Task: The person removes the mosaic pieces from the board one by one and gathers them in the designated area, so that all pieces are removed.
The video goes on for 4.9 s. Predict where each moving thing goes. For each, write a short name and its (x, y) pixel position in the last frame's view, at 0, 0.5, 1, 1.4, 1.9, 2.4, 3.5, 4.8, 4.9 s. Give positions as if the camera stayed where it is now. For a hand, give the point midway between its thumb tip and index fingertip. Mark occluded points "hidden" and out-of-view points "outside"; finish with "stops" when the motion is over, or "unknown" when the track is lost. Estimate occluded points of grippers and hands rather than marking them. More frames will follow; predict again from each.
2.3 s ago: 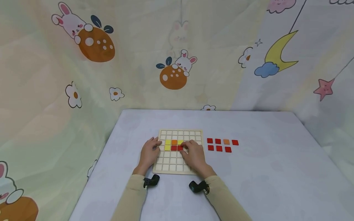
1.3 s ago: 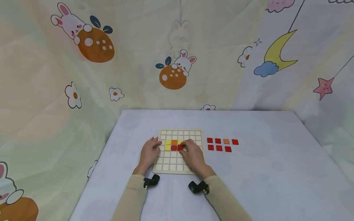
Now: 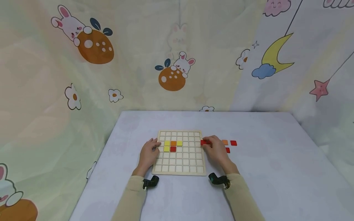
red square mosaic tile: (204, 142) (217, 142) (228, 142) (235, 143) (239, 146) (237, 148) (236, 150) hidden hidden
right hand: (204, 142) (217, 142) (231, 142) (237, 144) (242, 147) (240, 149) (239, 151) (224, 143) (222, 143)

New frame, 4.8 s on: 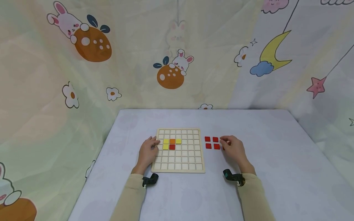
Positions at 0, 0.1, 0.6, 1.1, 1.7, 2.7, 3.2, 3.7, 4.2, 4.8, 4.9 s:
yellow square mosaic tile: (178, 141) (178, 141) (178, 141) (178, 141) (178, 141) (178, 142) (178, 141) (178, 141) (179, 141) (184, 141) (186, 142)
right hand: (223, 140) (220, 141) (205, 145) (196, 146) (186, 144) (179, 142) (179, 142) (179, 142) (179, 142) (185, 142) (186, 143)

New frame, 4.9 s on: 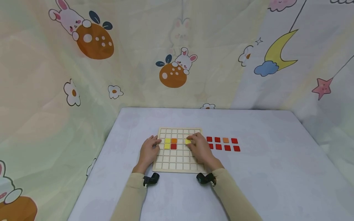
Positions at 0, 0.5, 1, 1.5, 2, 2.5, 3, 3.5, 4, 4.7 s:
yellow square mosaic tile: (188, 142) (195, 146) (203, 149) (209, 151) (211, 153) stops
right hand: (188, 143) (195, 147) (203, 150) (210, 152) (212, 154) (213, 155) (213, 154) (213, 152) (209, 150) (193, 147)

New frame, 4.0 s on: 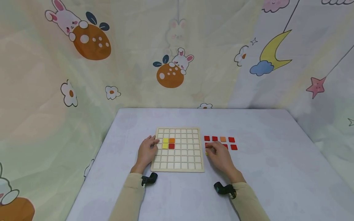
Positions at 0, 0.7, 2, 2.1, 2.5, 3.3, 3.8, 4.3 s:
red square mosaic tile: (171, 146) (171, 146) (171, 146) (171, 146) (171, 146) (171, 146) (175, 145) (181, 147)
right hand: (207, 149) (190, 146) (173, 146) (173, 147) (173, 147) (172, 147) (175, 145) (181, 147)

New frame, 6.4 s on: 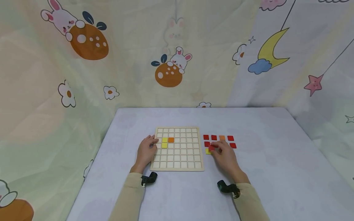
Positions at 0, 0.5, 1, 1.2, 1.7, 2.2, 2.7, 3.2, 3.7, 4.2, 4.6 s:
right hand: (213, 149) (218, 150) (219, 152) (219, 152) (219, 152) (217, 148) (204, 149) (194, 150) (185, 148) (179, 145) (176, 142)

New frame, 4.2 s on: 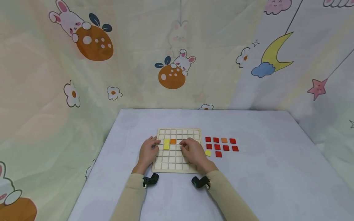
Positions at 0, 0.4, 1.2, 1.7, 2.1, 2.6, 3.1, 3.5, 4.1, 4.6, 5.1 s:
orange square mosaic tile: (173, 142) (173, 142) (173, 142) (173, 142) (173, 141) (172, 142) (173, 141) (173, 141) (179, 142) (188, 143) (199, 144)
right hand: (181, 147) (178, 144) (174, 143) (174, 142) (174, 142) (173, 142) (173, 141) (174, 141) (180, 143) (188, 144) (200, 146)

